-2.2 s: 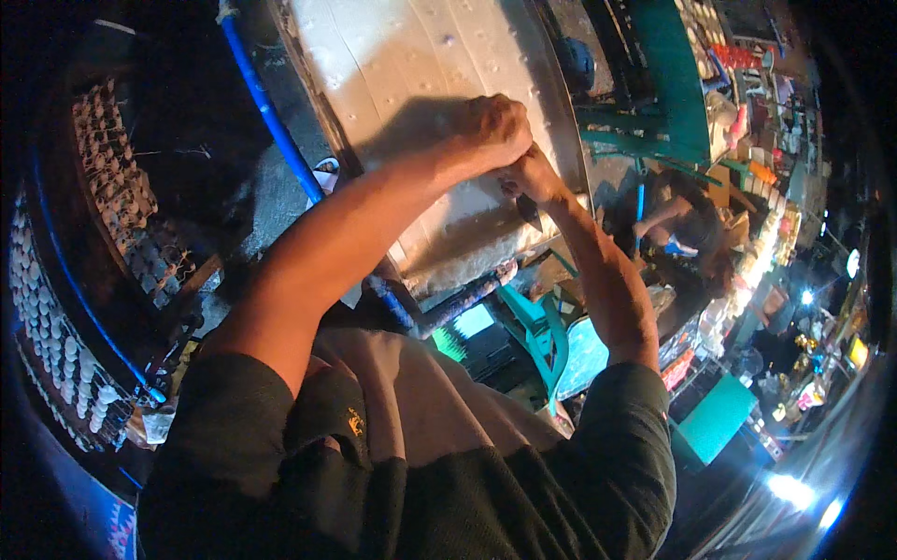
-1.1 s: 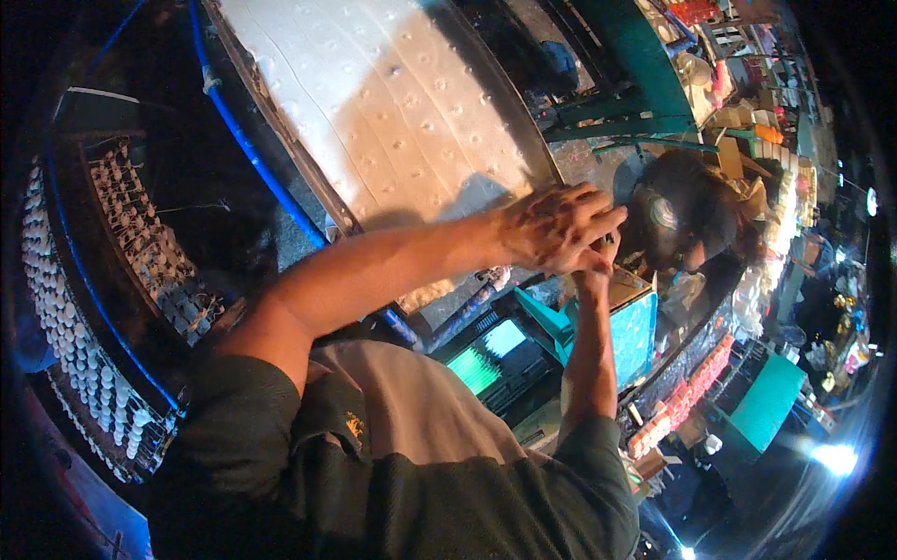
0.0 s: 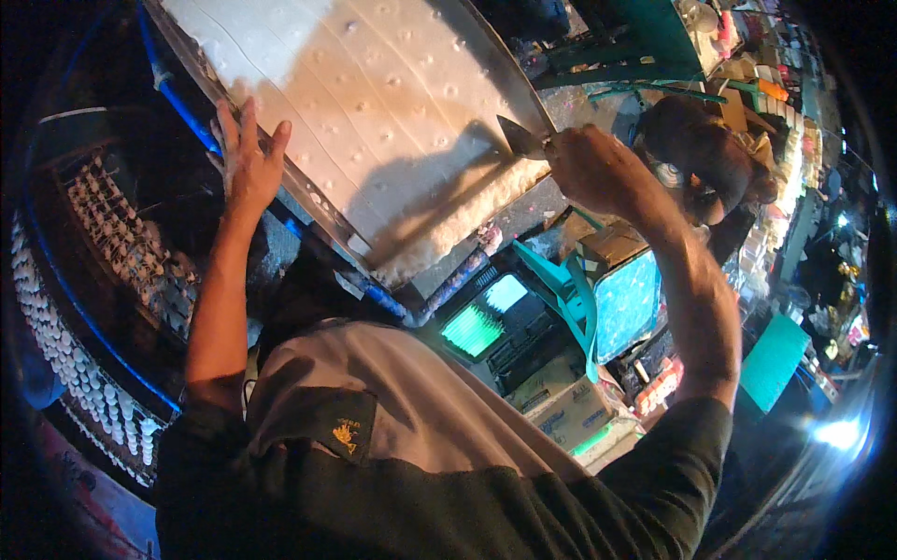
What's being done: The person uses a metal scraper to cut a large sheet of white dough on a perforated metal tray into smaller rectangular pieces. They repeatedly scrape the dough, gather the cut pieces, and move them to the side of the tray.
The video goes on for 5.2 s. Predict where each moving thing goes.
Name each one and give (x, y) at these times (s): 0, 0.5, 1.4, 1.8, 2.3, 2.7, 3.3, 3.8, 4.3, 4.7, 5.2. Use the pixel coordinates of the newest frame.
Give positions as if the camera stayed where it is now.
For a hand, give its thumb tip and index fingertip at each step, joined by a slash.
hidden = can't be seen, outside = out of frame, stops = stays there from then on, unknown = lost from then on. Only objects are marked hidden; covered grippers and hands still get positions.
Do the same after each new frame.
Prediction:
metal scraper: (530, 143) (530, 159) (490, 97) (456, 59) (423, 23) outside outside outside outside outside outside
left hand: (292, 121)/(250, 88) (296, 124)/(258, 97) (298, 133)/(265, 101) (297, 129)/(265, 99) (314, 92)/(279, 60) (278, 75)/(246, 38) (282, 76)/(248, 43) unknown
right hand: (555, 157)/(562, 160) (549, 203)/(553, 189) (517, 138)/(520, 128) (482, 96)/(489, 90) (446, 59)/(453, 55) (412, 23)/(424, 21) outside outside outside outside outside

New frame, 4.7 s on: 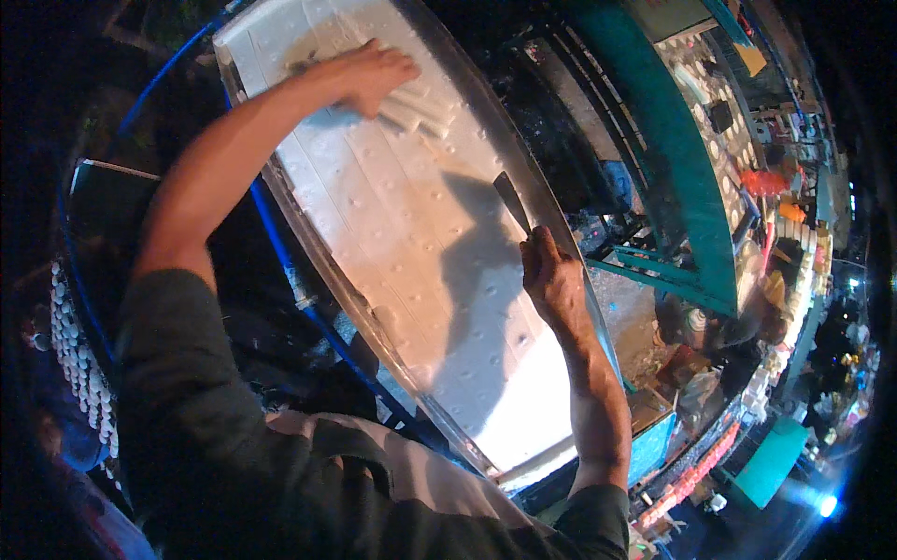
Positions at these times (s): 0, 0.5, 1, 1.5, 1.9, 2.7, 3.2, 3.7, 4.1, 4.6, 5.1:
metal scraper: (514, 207) (498, 180) (477, 145) (460, 111) (437, 71) (468, 103) (446, 69) (428, 45) (405, 24) (380, 22) (398, 32)
bunch of long white dough strips: (390, 101) (332, 186) stops
left hand: (365, 111)/(407, 77) (452, 210)/(480, 171) (445, 156)/(475, 120) (415, 117)/(455, 80) (284, 136)/(287, 104) (306, 141)/(285, 119) (313, 145)/(291, 120) (312, 146)/(289, 120) (316, 151)/(290, 122) (322, 150)/(293, 122) (325, 153)/(297, 124)
right hand: (526, 247)/(533, 233) (507, 212)/(516, 209) (483, 173)/(490, 172) (464, 138)/(473, 136) (456, 107)/(461, 98) (494, 142)/(493, 132) (461, 102)/(463, 87) (452, 70)/(457, 66) (417, 48)/(430, 48) (391, 49)/(400, 47) (406, 66)/(415, 61)

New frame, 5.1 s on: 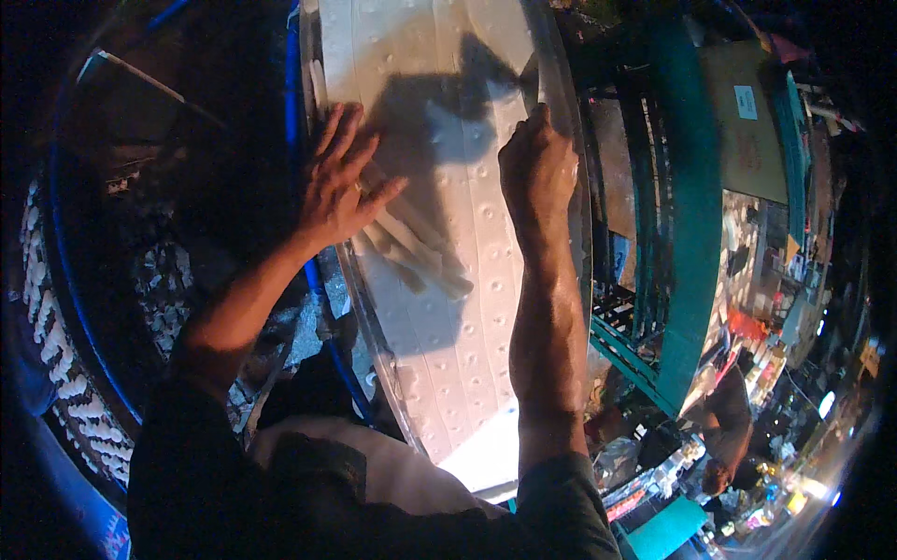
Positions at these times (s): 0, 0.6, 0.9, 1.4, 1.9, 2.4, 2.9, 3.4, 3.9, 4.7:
metal scraper: (531, 87) (529, 62) (521, 41) outside (517, 13) (506, 8) (522, 33) outside outside hidden
left hand: (398, 183)/(376, 132) (395, 185)/(382, 129) (392, 185)/(377, 129) (404, 197)/(379, 139) (393, 188)/(372, 131) (393, 196)/(380, 132) (402, 190)/(383, 129) (402, 196)/(381, 135) (404, 196)/(382, 140) (398, 207)/(398, 148)
right hand: (522, 129)/(531, 126) (523, 96)/(532, 92) (513, 79)/(522, 78) (508, 26)/(519, 27) (524, 43)/(531, 46) (506, 39)/(514, 45) (515, 63)/(527, 65) (518, 17)/(523, 8) (515, 20)/(525, 20) (534, 71)/(541, 65)

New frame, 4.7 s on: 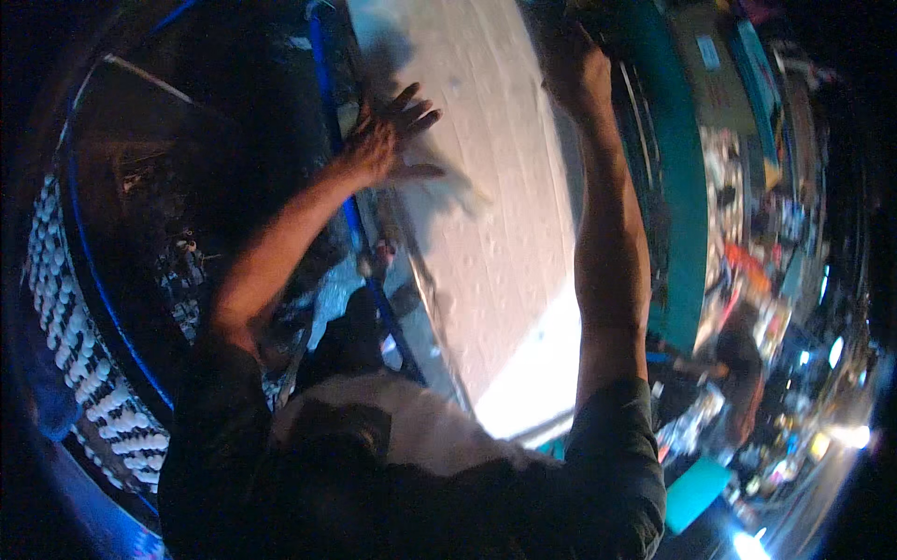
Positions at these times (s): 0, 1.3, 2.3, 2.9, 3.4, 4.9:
metal scraper: hidden (507, 454) (487, 443) (488, 429) (473, 403) (428, 193)
pile of rectangular white dough pieces: hidden hidden hidden hidden (475, 385) (447, 168)
left hand: (431, 156)/(431, 106) (461, 337)/(474, 307) (467, 343)/(479, 310) (464, 339)/(479, 308) (469, 351)/(480, 322) (453, 167)/(442, 105)
right hand: (540, 40)/(545, 36) (507, 476)/(511, 469) (487, 461)/(492, 457) (486, 448)/(498, 436) (473, 412)/(481, 404) (420, 213)/(435, 214)

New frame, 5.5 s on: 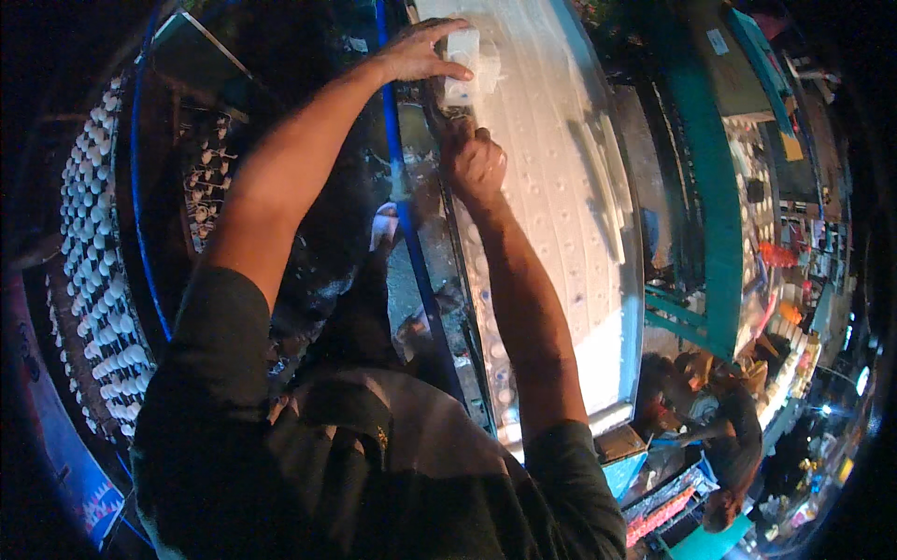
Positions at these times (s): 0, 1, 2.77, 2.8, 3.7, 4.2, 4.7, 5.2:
metal scraper: (457, 112) hidden (559, 45) (556, 43) (492, 18) (519, 59) (496, 52) (546, 28)
pile of rectangular white dough pieces: (468, 64) outside (497, 28) (491, 28) (465, 21) (445, 35) (448, 39) (472, 35)
left hand: (469, 77)/(466, 26) outside (449, 57)/(482, 15) (443, 61)/(477, 19) (442, 21)/outside outside (458, 5)/outside (473, 18)/(471, 2)
right hand: (456, 142)/(465, 125) (434, 33)/(442, 29) (513, 63)/(530, 69) (513, 64)/(530, 69) (463, 19)/(476, 9) (468, 69)/(478, 75) (440, 42)/(440, 49) (494, 17)/(487, 18)

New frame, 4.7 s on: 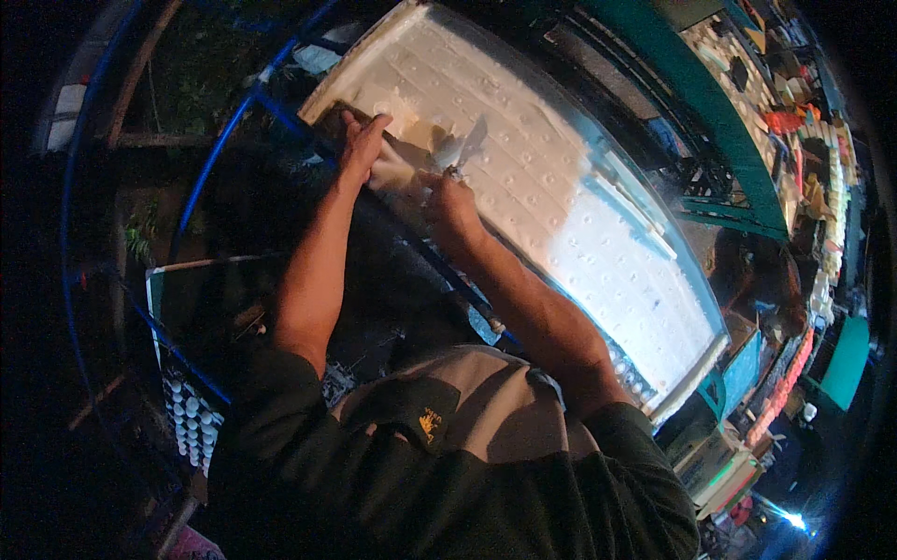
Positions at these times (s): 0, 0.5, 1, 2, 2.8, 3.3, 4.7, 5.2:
metal scraper: (469, 147) (491, 87) (532, 178) (493, 208) (521, 147) (499, 163) (651, 396) (646, 391)
pile of rectangular white dough pieces: (409, 147) (423, 124) (429, 118) (458, 112) (487, 88) (474, 83) (586, 183) (586, 183)
left hand: (391, 114)/(347, 112) (409, 105)/(394, 93) (412, 168)/(387, 111) (448, 166)/(434, 112) (430, 94)/(400, 60) (441, 93)/(415, 66) (537, 262)/(534, 225) (538, 263)/(532, 225)
right hand: (419, 178)/(422, 179) (439, 113)/(431, 114) (513, 217)/(526, 202) (506, 251)/(518, 248) (527, 189)/(537, 185) (484, 182)/(502, 184) (631, 410)/(642, 405) (638, 398)/(649, 396)

